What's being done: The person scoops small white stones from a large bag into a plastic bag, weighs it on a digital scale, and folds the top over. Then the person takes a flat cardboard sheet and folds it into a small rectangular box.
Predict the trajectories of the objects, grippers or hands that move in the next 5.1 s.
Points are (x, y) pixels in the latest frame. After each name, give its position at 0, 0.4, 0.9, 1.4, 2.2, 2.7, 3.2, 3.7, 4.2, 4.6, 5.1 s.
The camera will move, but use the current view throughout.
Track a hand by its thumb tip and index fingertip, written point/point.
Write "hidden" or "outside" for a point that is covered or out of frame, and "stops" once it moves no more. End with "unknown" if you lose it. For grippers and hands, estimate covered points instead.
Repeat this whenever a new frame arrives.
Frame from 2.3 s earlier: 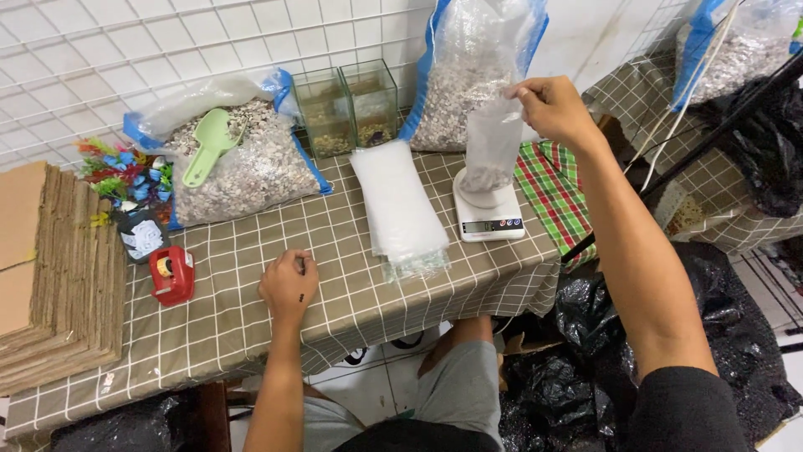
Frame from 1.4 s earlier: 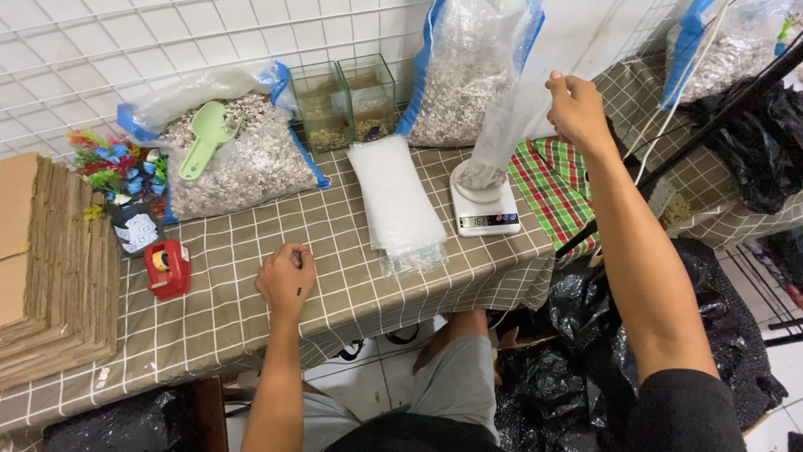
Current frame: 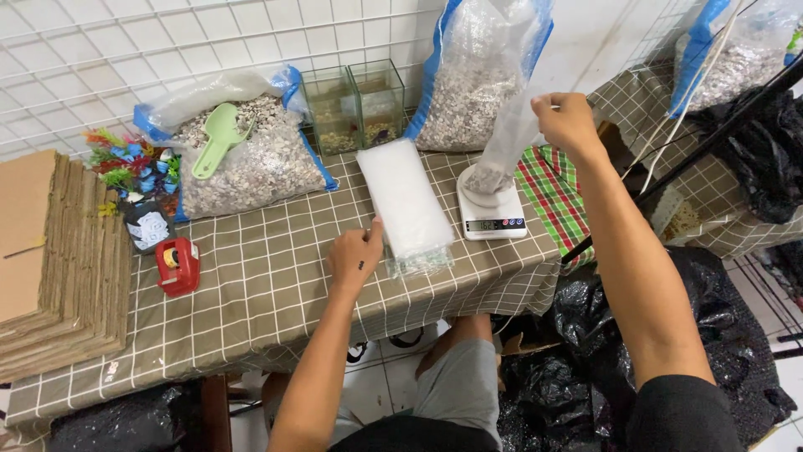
small clear plastic bag of stones: (503, 151) (489, 137) (353, 188) (255, 151) (233, 114) (228, 103) (233, 125) (248, 133) (241, 143) (264, 185) (271, 193)
left hand: (377, 223)/(377, 255) (352, 229)/(351, 204) (379, 258)/(390, 223) (262, 162)/(271, 173) (214, 103)/(233, 118) (204, 88)/(226, 101) (215, 116)/(240, 131) (236, 126)/(254, 134) (241, 137)/(247, 149) (277, 203)/(278, 210) (289, 222)/(286, 229)
right hand: (538, 104)/(532, 108) (506, 83)/(488, 78) (355, 81)/(332, 74) (330, 119)/(325, 124) (357, 168)/(349, 163) (365, 172)/(355, 168) (360, 175)/(349, 172) (370, 175)/(359, 172) (362, 177)/(352, 175) (292, 154)/(284, 182) (281, 125)/(277, 152)

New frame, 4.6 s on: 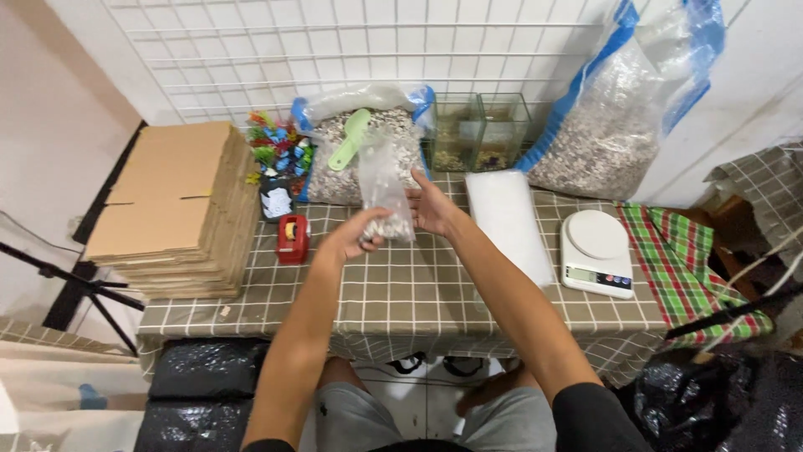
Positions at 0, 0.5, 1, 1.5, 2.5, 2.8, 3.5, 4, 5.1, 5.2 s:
small clear plastic bag of stones: (384, 195) (383, 202) (384, 211) (409, 224) (430, 240) (470, 236) (521, 238) (636, 197) (632, 211) (632, 210)
left hand: (392, 213)/(389, 220) (394, 233)/(388, 238) (391, 242)/(385, 244) (408, 262)/(397, 261) (426, 288)/(423, 266) (446, 286)/(446, 276) (491, 284)/(490, 274) (544, 280)/(535, 216) (412, 265)/(402, 254) (411, 265)/(402, 253)
right hand: (412, 171)/(395, 194) (409, 143)/(396, 166) (391, 152)/(396, 161) (434, 189)/(440, 197) (464, 190)/(459, 201) (523, 167)/(527, 185) (608, 226)/(608, 215) (719, 124)/(694, 143) (657, 189)/(660, 181) (653, 191)/(663, 181)

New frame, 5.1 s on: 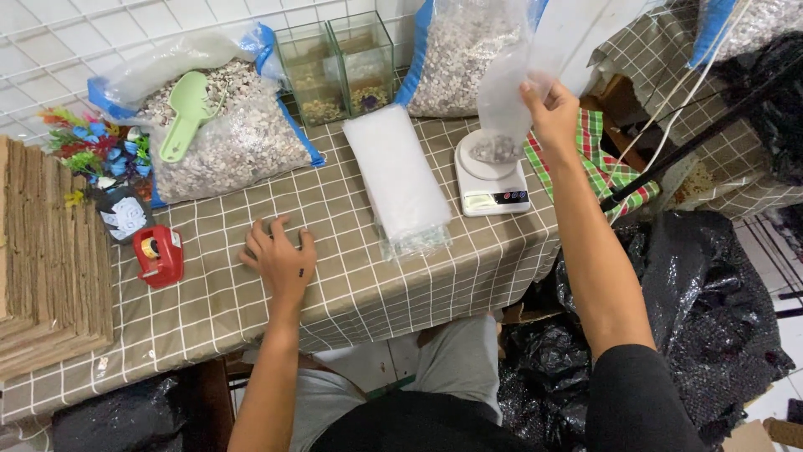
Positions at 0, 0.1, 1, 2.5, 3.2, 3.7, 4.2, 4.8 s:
light green plastic scoop: (186, 113) (186, 113) (186, 113) (183, 106) (155, 110) (155, 117) (178, 105) (438, 39)
left hand: (302, 232)/(287, 223) (301, 232)/(288, 223) (303, 235)/(285, 224) (184, 146)/(157, 127) (146, 146)/(125, 121) (137, 150)/(123, 124) (157, 151)/(146, 135) (380, 68)/(384, 36)
right hand: (520, 84)/(524, 73) (517, 87)/(527, 72) (529, 79)/(531, 68) (554, 86)/(552, 73) (528, 59)/(551, 70) (557, 73)/(531, 63) (546, 81)/(524, 57) (551, 79)/(530, 53)

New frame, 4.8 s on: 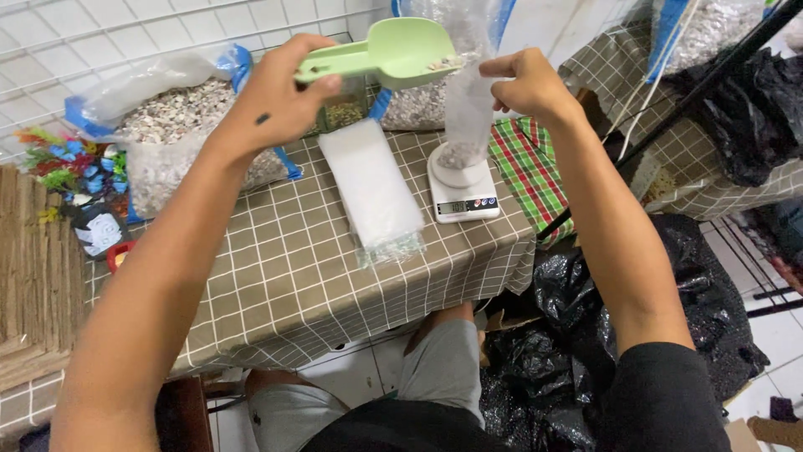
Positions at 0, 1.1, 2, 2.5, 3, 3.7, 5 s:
small clear plastic bag of stones: (467, 116) (472, 118) (475, 120) (470, 122) (471, 120) (473, 125) (446, 148)
light green plastic scoop: (391, 55) (421, 27) (128, 147) (132, 104) (177, 104) (181, 121) (181, 121)
left hand: (339, 82)/(343, 54) (347, 13)/(314, 24) (131, 186)/(109, 179) (111, 95)/(91, 94) (154, 59)/(133, 66) (253, 162)/(224, 140) (118, 83)/(83, 70)
right hand: (502, 91)/(484, 68) (496, 67)/(493, 51) (512, 61)/(504, 68) (499, 70)/(500, 90) (497, 85)/(503, 110) (496, 95)/(505, 100) (469, 98)/(465, 95)

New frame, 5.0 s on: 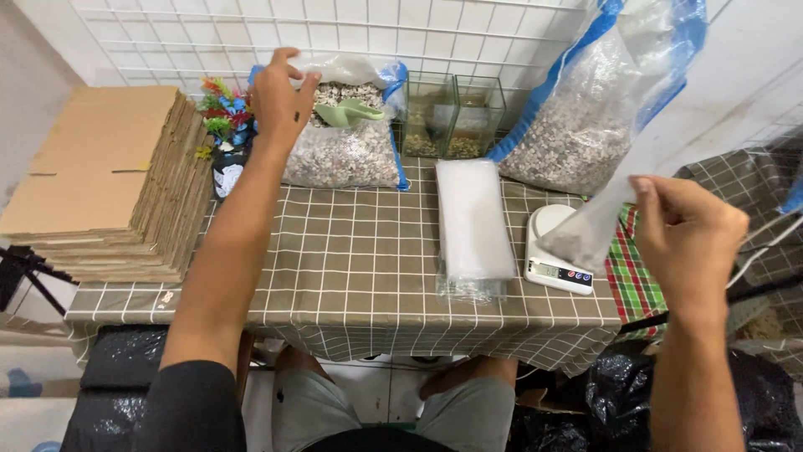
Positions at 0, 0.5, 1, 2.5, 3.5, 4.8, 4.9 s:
small clear plastic bag of stones: (596, 220) (406, 260) (373, 251) (396, 237) (389, 266) (375, 267) (372, 264)
left hand: (318, 71)/(297, 52) (385, 199)/(378, 204) (367, 230)/(355, 202) (372, 254)/(375, 257) (357, 270)/(375, 262) (348, 240)/(352, 247) (358, 254)/(347, 244)
right hand: (642, 183)/(637, 178) (441, 234)/(429, 232) (397, 238)/(400, 248) (394, 261)/(392, 264) (428, 264)/(409, 295) (390, 238)/(385, 246) (388, 244)/(389, 247)

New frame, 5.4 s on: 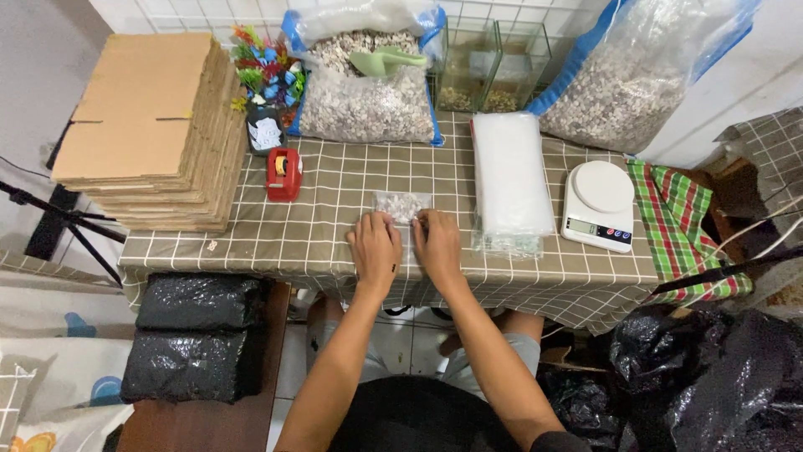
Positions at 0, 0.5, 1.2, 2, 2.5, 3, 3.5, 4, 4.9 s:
left hand: (391, 228)/(389, 223) (380, 199)/(382, 209) (405, 223)/(405, 193) (421, 269)/(408, 241) (421, 266)/(406, 242) (422, 269)/(409, 247) (420, 267)/(409, 245) (422, 267)/(408, 245) (408, 223)/(404, 192)
right hand: (415, 222)/(419, 219) (411, 228)/(415, 214) (414, 231)/(416, 198) (392, 240)/(391, 205) (391, 224)/(387, 208) (372, 237)/(374, 202) (375, 237)/(379, 198) (390, 222)/(389, 193) (410, 250)/(412, 214)

